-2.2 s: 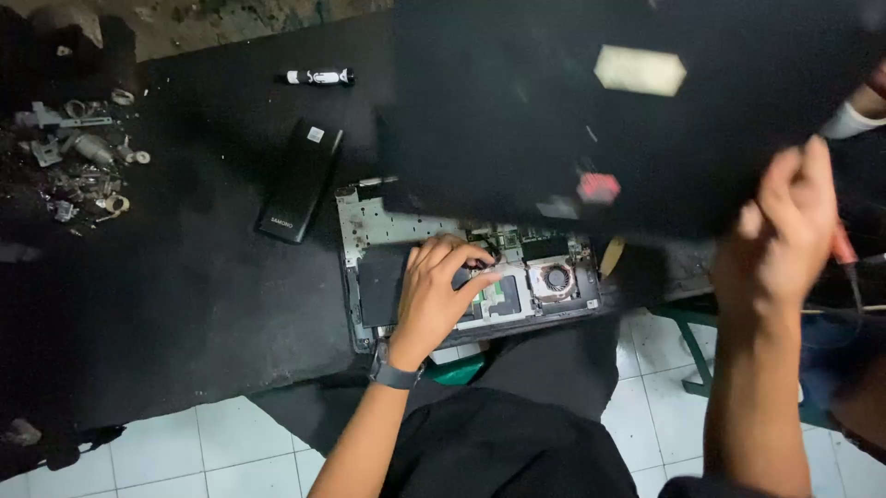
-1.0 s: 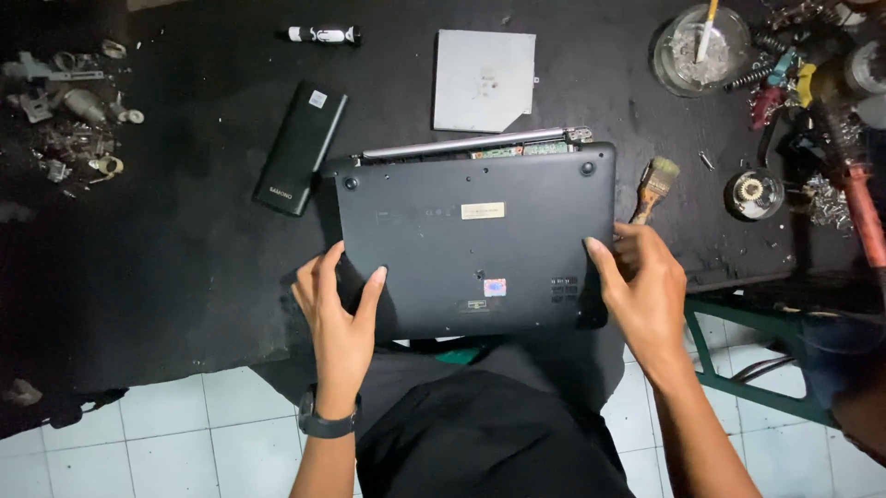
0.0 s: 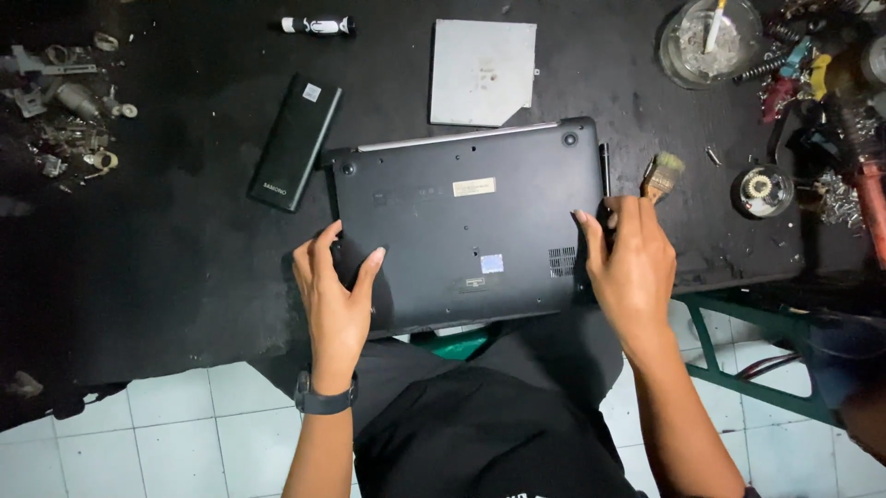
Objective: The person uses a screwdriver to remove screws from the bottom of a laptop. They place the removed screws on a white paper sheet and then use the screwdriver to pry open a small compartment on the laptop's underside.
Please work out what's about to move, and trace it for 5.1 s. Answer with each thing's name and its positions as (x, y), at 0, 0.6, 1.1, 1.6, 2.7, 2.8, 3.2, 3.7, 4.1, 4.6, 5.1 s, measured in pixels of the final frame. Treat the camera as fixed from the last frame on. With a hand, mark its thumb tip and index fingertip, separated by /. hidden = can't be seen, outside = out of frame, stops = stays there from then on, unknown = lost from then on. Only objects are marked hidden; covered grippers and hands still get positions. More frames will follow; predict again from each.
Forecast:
dark gray laptop bottom cover: (471, 232) (470, 229) (463, 267) (454, 279) (457, 271) (458, 270) (455, 271) (446, 276) (453, 269) (426, 311) (431, 307)
laptop body: (468, 232) (470, 229) (463, 267) (454, 279) (457, 271) (458, 270) (455, 271) (445, 276) (453, 269) (426, 311) (431, 307)
left hand: (378, 254)/(340, 224) (361, 306)/(340, 282) (355, 352)/(337, 337) (348, 370)/(333, 363) (350, 362)/(360, 380) (350, 362)/(367, 362) (349, 363)/(339, 395) (348, 360)/(351, 361) (350, 358)/(340, 385) (350, 432)/(313, 425) (322, 423)/(321, 388)
right hand: (583, 215)/(607, 211) (597, 281)/(615, 263) (595, 320)/(604, 304) (596, 316)/(599, 324) (614, 308)/(585, 335) (601, 312)/(605, 339) (606, 304)/(618, 342) (503, 263)/(531, 190) (508, 217)/(533, 158) (564, 310)/(576, 313) (568, 306)/(588, 322)

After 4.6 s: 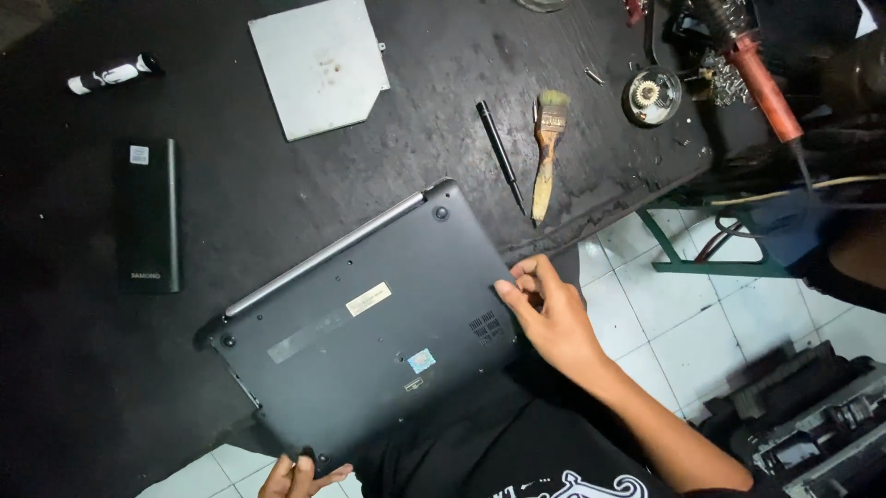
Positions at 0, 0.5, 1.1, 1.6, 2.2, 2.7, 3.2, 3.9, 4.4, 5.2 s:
dark gray laptop bottom cover: (374, 329) (375, 326) (376, 326) (381, 342) (398, 328) (397, 318) (409, 311) (409, 307) (399, 304) (386, 283)
laptop body: (374, 329) (375, 326) (376, 326) (381, 342) (398, 328) (397, 318) (409, 311) (409, 307) (399, 304) (386, 283)
left hand: (348, 468)/(306, 479) (314, 474)/(301, 440) (299, 444)/(290, 424) (299, 453)/(285, 431) (301, 427)/(304, 402) (306, 429)/(311, 403) (291, 418)/(316, 436) (249, 433)/(226, 395) (316, 385)/(237, 336) (325, 432)/(339, 401)
right hand: (501, 287)/(515, 285) (502, 284)/(527, 292) (507, 283)/(523, 297) (511, 226)/(491, 204) (479, 206)/(489, 227) (486, 229)/(471, 193) (555, 293)/(538, 335) (519, 306)/(497, 298) (525, 306)/(501, 352) (413, 374)/(470, 388)

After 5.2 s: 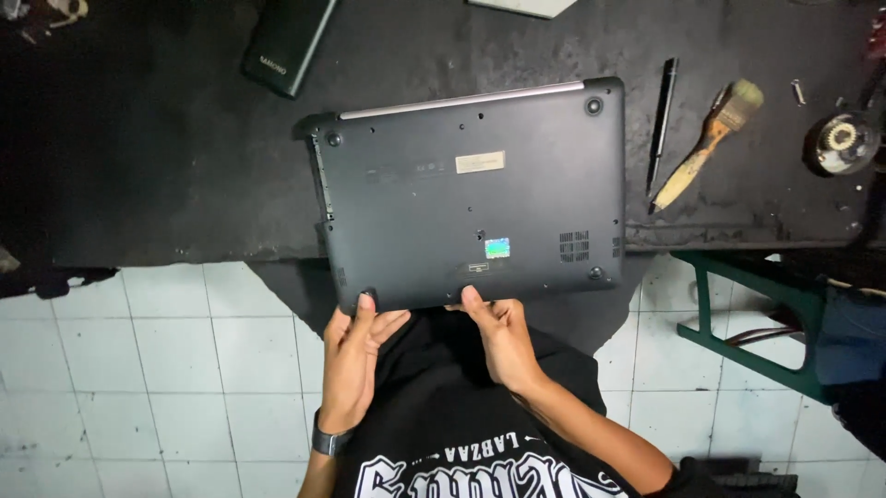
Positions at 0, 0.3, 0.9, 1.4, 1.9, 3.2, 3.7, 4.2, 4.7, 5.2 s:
dark gray laptop bottom cover: (471, 198) (470, 191) (469, 184) (484, 132) stops
laptop body: (471, 198) (470, 191) (469, 184) (484, 132) stops
black precision screwdriver: (660, 122) (660, 122) (660, 122) (660, 122) (664, 81) (484, 243) (350, 198) (386, 192) stops
left hand: (364, 297)/(382, 279) (362, 291)/(384, 327) (427, 179)/(386, 100) (433, 124)/(400, 40) (435, 128)/(389, 38) (466, 226)/(481, 240) (295, 188)/(324, 183) (363, 173)/(386, 189) stops
right hand: (464, 289)/(509, 327) (448, 340)/(449, 366) (495, 238)/(526, 164) (526, 182)/(547, 121) (654, 110)/(677, 123) (532, 275)/(531, 260) (587, 121)/(573, 124) outside (722, 71)/(757, 85) (719, 88)/(760, 88)

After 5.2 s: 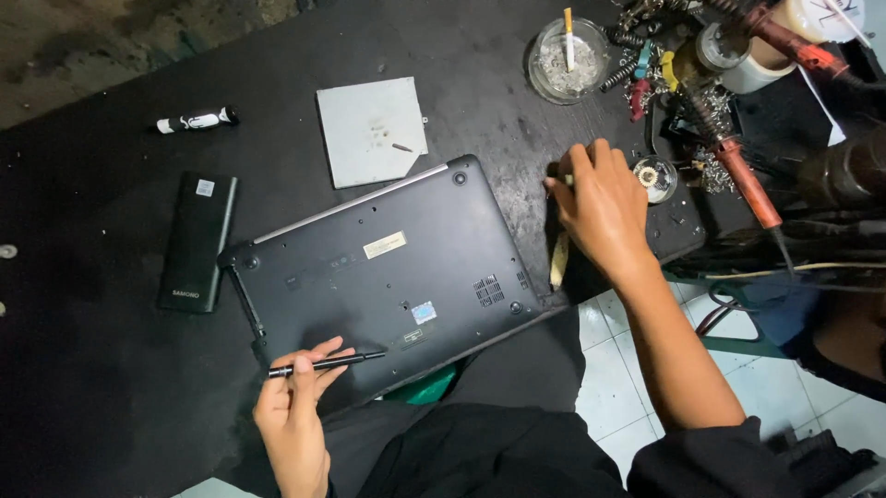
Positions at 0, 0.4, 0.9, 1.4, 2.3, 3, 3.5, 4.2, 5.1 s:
black precision screwdriver: (327, 364) (327, 360) (327, 362) (357, 342) (391, 322) (389, 327) (467, 212) (516, 129) (504, 134)
wooden-handled paintbrush: (562, 242) (565, 240) (575, 208) stops
small metal screwdriver bit: (553, 186) (553, 186) (545, 192) (522, 224) (461, 310) (451, 326) hidden hidden hidden
left hand: (300, 357)/(323, 360) (300, 355)/(324, 357) (298, 357)/(322, 360) (319, 339)/(349, 339) (352, 327)/(375, 322) (359, 322)/(385, 320) (342, 293)/(332, 249) (324, 268)/(267, 232) (324, 271)/(262, 237)
right hand: (549, 181)/(575, 174) (567, 174)/(592, 175) (549, 187)/(563, 185) (540, 186)/(553, 200) (479, 311)/(469, 306) (455, 345)/(459, 319) (460, 234)/(477, 143) (501, 141)/(554, 101) (476, 150)/(535, 95)

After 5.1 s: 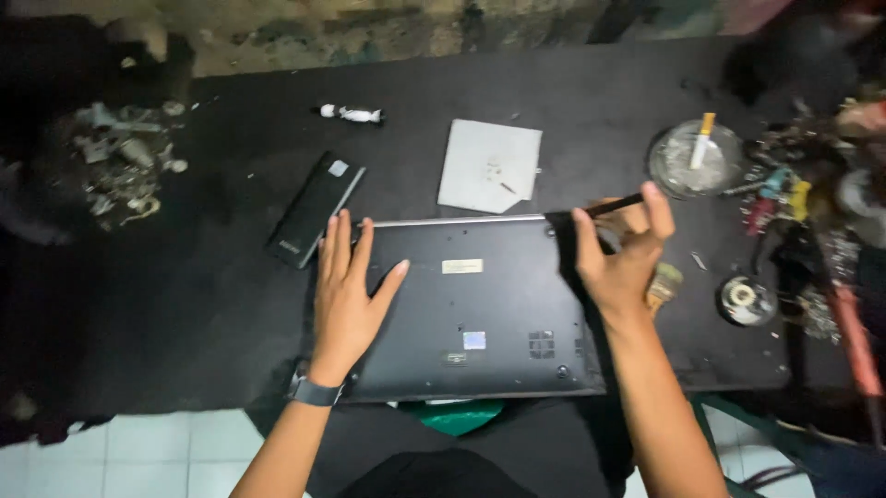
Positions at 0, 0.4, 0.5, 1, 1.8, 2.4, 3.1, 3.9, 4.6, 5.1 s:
black precision screwdriver: (611, 206) (607, 208) (600, 208) (605, 207) (615, 202) (611, 202) (608, 204) (511, 174) (499, 193) (473, 212)
left hand: (405, 269)/(368, 222) (406, 268)/(370, 222) (407, 270)/(370, 222) (405, 268)/(369, 222) (404, 268)/(368, 222) (404, 268)/(368, 222) (404, 268)/(368, 222) (400, 269)/(365, 220) (396, 268)/(359, 220) (387, 310)/(368, 236)
right hand: (578, 212)/(654, 181) (582, 214)/(650, 184) (572, 215)/(646, 184) (571, 213)/(653, 183) (585, 209)/(664, 179) (579, 210)/(658, 180) (580, 211)/(656, 177) (482, 188)/(545, 135) (480, 207)/(533, 162) (462, 223)/(478, 185)

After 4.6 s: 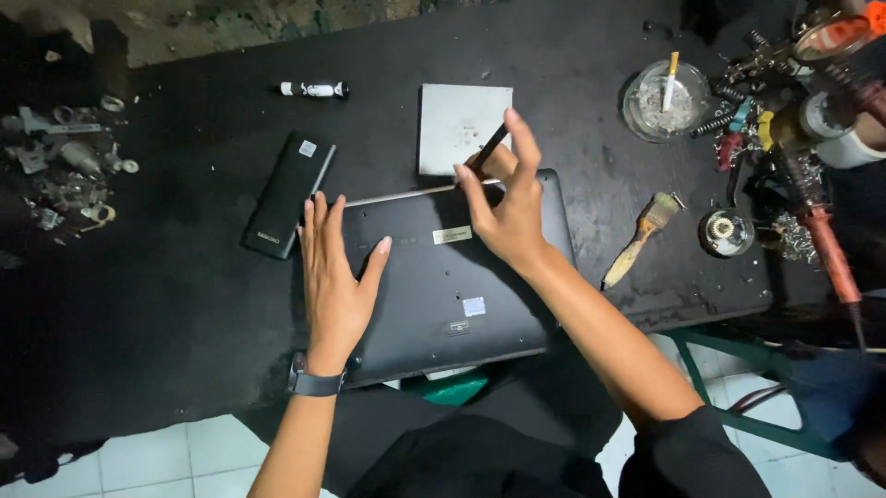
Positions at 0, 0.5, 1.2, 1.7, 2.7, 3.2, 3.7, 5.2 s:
black precision screwdriver: (485, 152) (458, 177) (460, 173) (453, 180) (451, 184) (428, 161) (358, 184) (344, 200)
left hand: (387, 245)/(341, 198) (383, 288)/(353, 215) (371, 314)/(356, 218) (371, 313)/(355, 217) (371, 312)/(357, 216) (373, 310)/(356, 214) (374, 310)/(329, 213) (372, 310)/(328, 216)
right hand: (466, 170)/(516, 114) (448, 191)/(461, 147) (459, 193)/(465, 146) (448, 194)/(452, 158) (447, 192)/(448, 158) (415, 183)/(446, 121) (358, 202)/(350, 147) (362, 206)/(329, 172)

